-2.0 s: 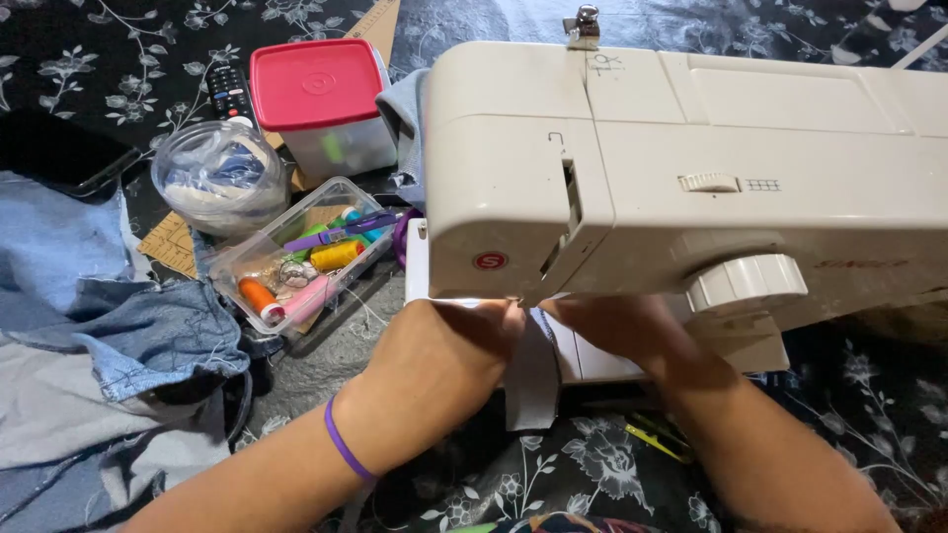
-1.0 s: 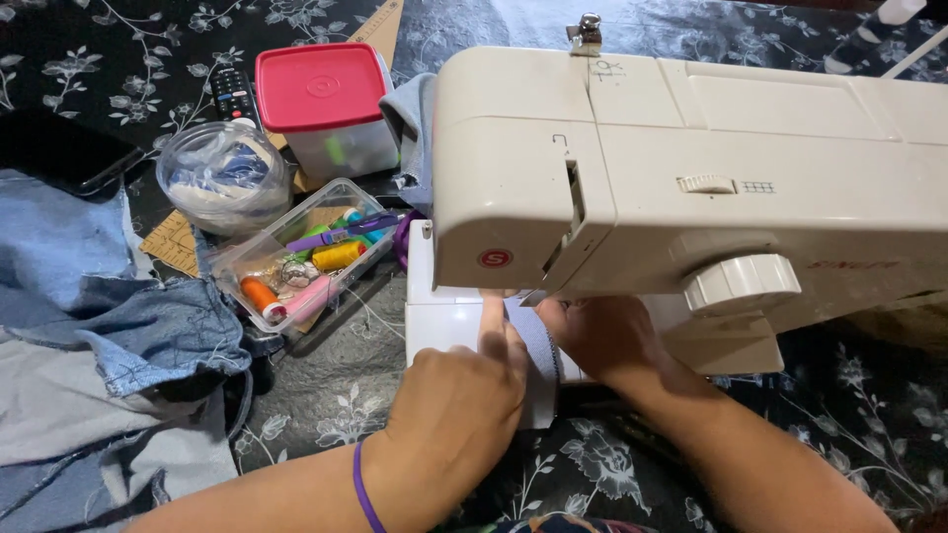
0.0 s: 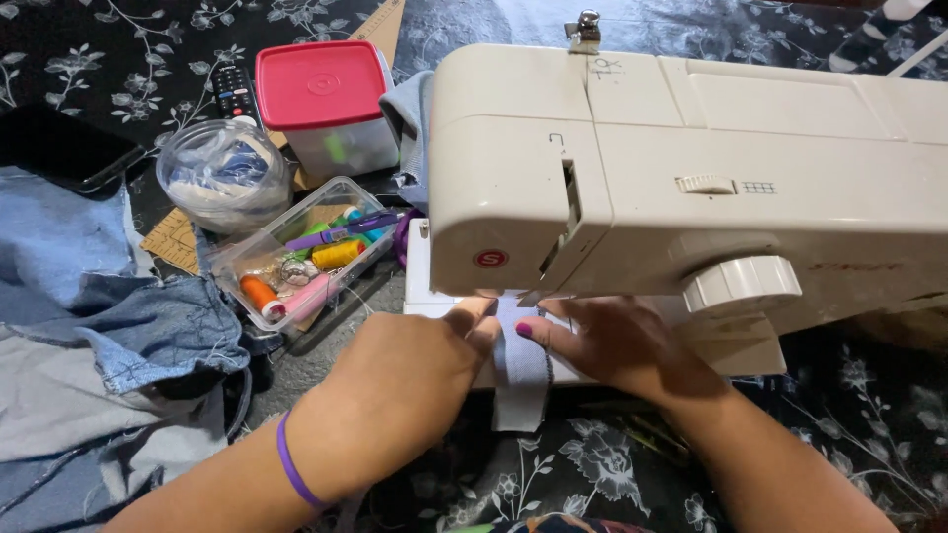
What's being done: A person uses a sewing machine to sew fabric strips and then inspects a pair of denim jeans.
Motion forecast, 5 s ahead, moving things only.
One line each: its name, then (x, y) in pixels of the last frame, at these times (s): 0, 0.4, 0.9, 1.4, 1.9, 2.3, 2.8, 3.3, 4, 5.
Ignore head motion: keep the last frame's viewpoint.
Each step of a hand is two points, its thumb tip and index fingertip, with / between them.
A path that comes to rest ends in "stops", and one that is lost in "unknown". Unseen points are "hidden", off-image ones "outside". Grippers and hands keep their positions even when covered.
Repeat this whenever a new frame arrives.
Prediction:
light blue denim strip: (521, 360) (534, 367) (525, 365) (529, 367) (538, 366) (507, 327) (495, 317) (493, 311) stops
left hand: (450, 361)/(479, 334) (440, 362)/(478, 344) (441, 357)/(489, 318) (470, 359)/(501, 313) (484, 380)/(503, 314) (613, 441)/(547, 319) (568, 427)/(523, 301) (573, 432)/(518, 300) (567, 436)/(510, 311) (565, 436)/(514, 316)
right hand: (527, 329)/(538, 302) (530, 322)/(533, 308) (536, 310)/(537, 293) (543, 307)/(551, 302) (546, 301)/(546, 273) (547, 297)/(547, 295) (538, 296)/(538, 261) (544, 294)/(550, 267) (593, 278)/(588, 272) (571, 297)/(565, 314)

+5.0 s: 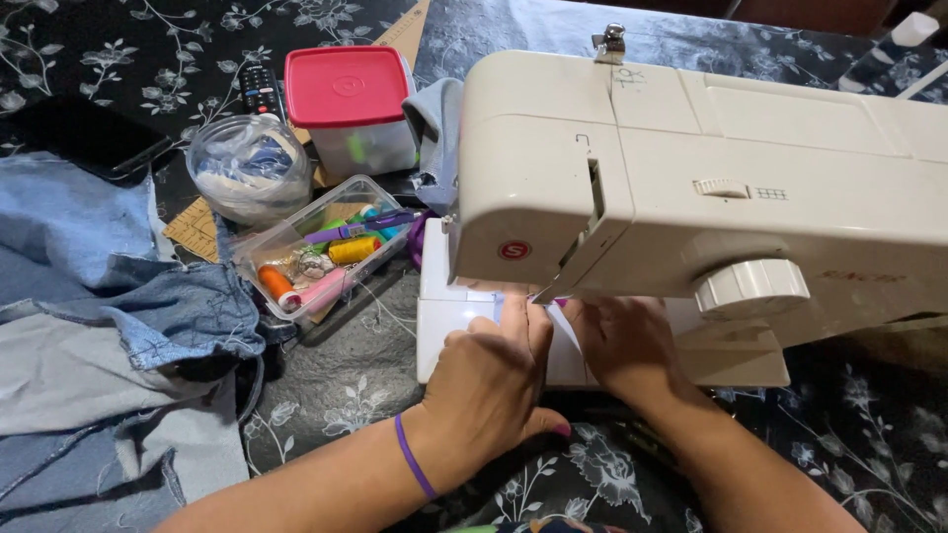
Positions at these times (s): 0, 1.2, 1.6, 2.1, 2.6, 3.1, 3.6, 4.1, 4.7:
light blue denim strip: (499, 309) (500, 309) (500, 309) (499, 308) (534, 340) (532, 354) (523, 350) stops
left hand: (568, 436)/(522, 315) (562, 429)/(536, 301) (563, 429)/(532, 309) (558, 425)/(533, 310) (541, 406)/(520, 360) (520, 379)/(516, 345) (477, 440)/(499, 332) (482, 437)/(495, 315) (482, 439)/(494, 314)
right hand: (578, 300)/(571, 317) (564, 300)/(580, 332) (565, 299)/(584, 332) (537, 349)/(548, 314) (507, 388)/(544, 321) (498, 418)/(530, 311) (494, 418)/(534, 324) (492, 420)/(530, 316) (492, 418)/(525, 313)

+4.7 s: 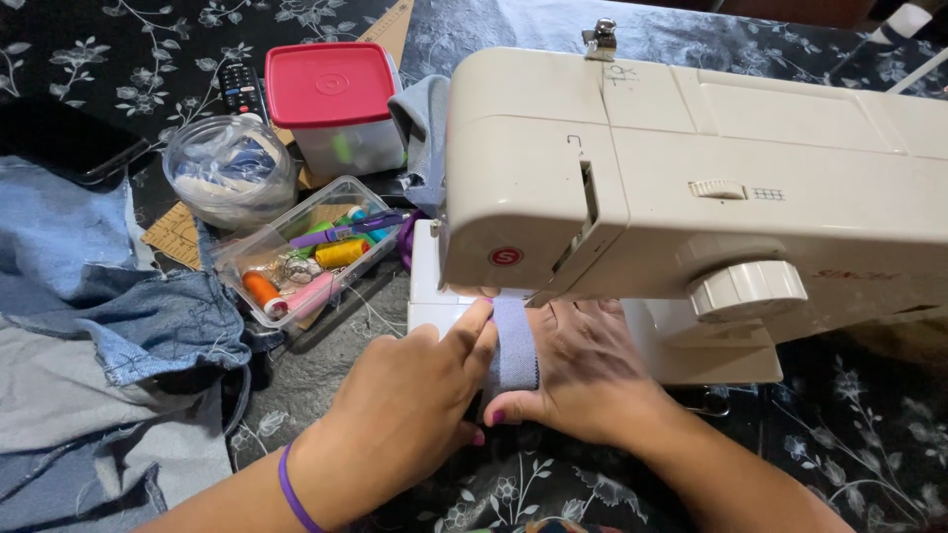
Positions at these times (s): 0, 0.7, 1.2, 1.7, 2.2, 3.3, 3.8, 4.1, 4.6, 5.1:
left hand: (478, 444)/(488, 317) (477, 443)/(490, 315) (479, 445)/(491, 313) (477, 443)/(490, 310) (474, 442)/(493, 311) (472, 437)/(498, 317) (467, 409)/(496, 316) (472, 440)/(497, 316) stops
right hand: (487, 422)/(519, 314) (485, 410)/(517, 316) (483, 408)/(520, 327) (482, 406)/(519, 325) (527, 313)/(550, 279) (568, 306)/(585, 298) (554, 303)/(565, 303) (563, 304)/(565, 309) (542, 323)/(541, 318) (542, 327)/(536, 315)

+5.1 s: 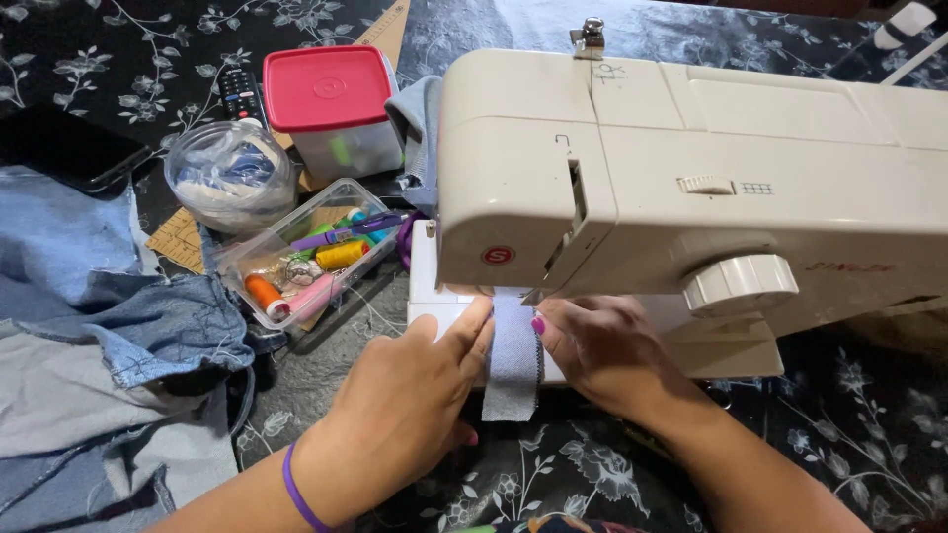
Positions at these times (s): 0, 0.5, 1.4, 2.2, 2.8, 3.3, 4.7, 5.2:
left hand: (471, 443)/(492, 310) (471, 435)/(492, 305) (467, 432)/(490, 310) (489, 322)/(461, 278) (489, 320)/(474, 292) (488, 302)/(463, 282) (479, 298)/(460, 266) (489, 301)/(464, 270)
right hand: (539, 324)/(533, 313) (540, 324)/(537, 318) (553, 300)/(556, 304) (516, 325)/(542, 263) (503, 303)/(551, 279) (530, 284)/(541, 288) (563, 292)/(568, 305) (558, 293)/(562, 300)

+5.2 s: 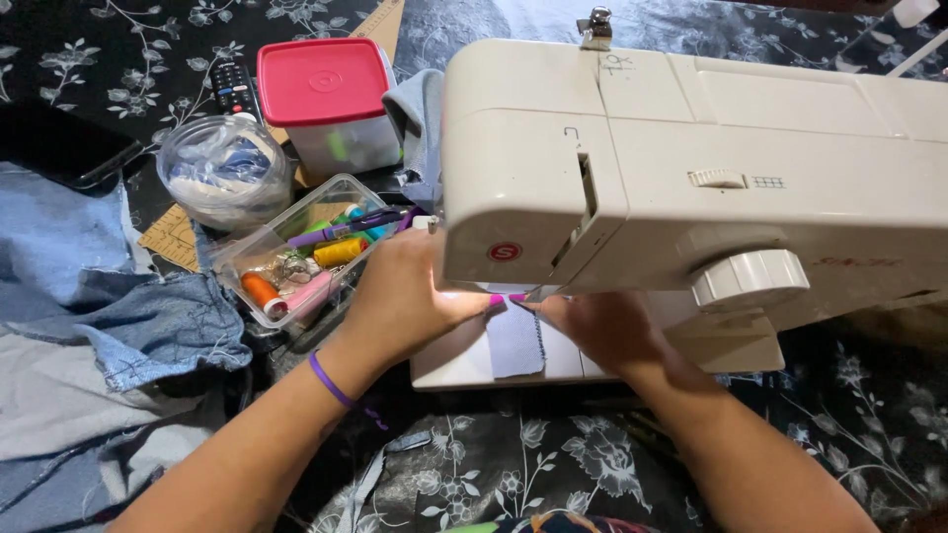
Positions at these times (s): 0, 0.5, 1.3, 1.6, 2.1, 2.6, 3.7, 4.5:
light blue denim strip: (514, 333) (509, 326) (521, 325) (526, 321) (527, 319) (532, 321) (510, 323) (513, 322)
left hand: (494, 295)/(468, 264) (472, 290)/(455, 270) (525, 364)/(505, 281) (527, 342)/(512, 306) (523, 351)/(507, 279) (524, 348)/(506, 277) (511, 412)/(459, 303) (475, 404)/(425, 284)
right hand: (562, 287)/(566, 294) (561, 286)/(565, 292) (559, 293)/(562, 292) (556, 297)/(558, 294) (565, 272)/(566, 267) (564, 290)/(564, 282) (505, 411)/(528, 303) (504, 408)/(528, 303)

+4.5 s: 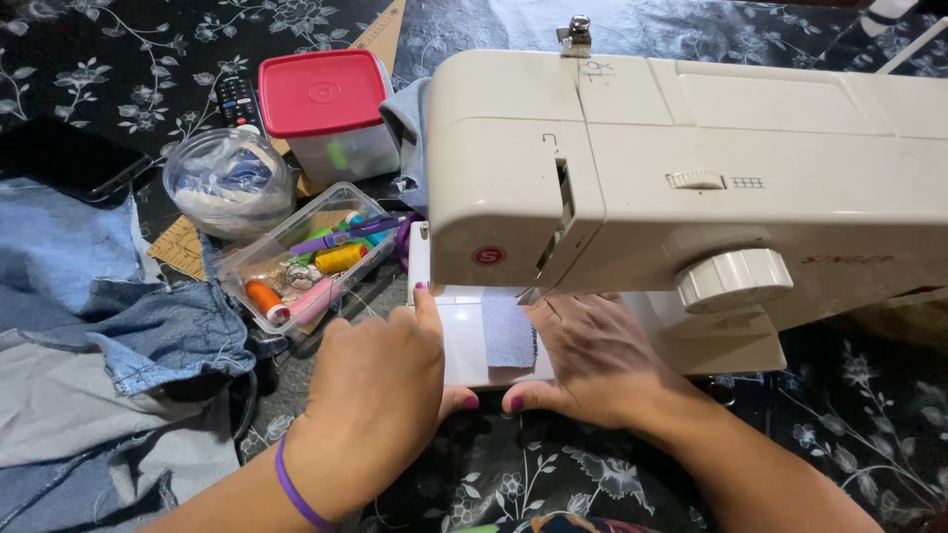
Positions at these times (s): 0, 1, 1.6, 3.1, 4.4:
left hand: (472, 408)/(420, 290) (472, 410)/(418, 285) (491, 429)/(474, 309) (479, 399)/(466, 328) (478, 415)/(474, 313)
right hand: (500, 411)/(523, 307) (501, 405)/(524, 308) (568, 295)/(566, 278) (527, 304)/(545, 261) (517, 295)/(545, 278)

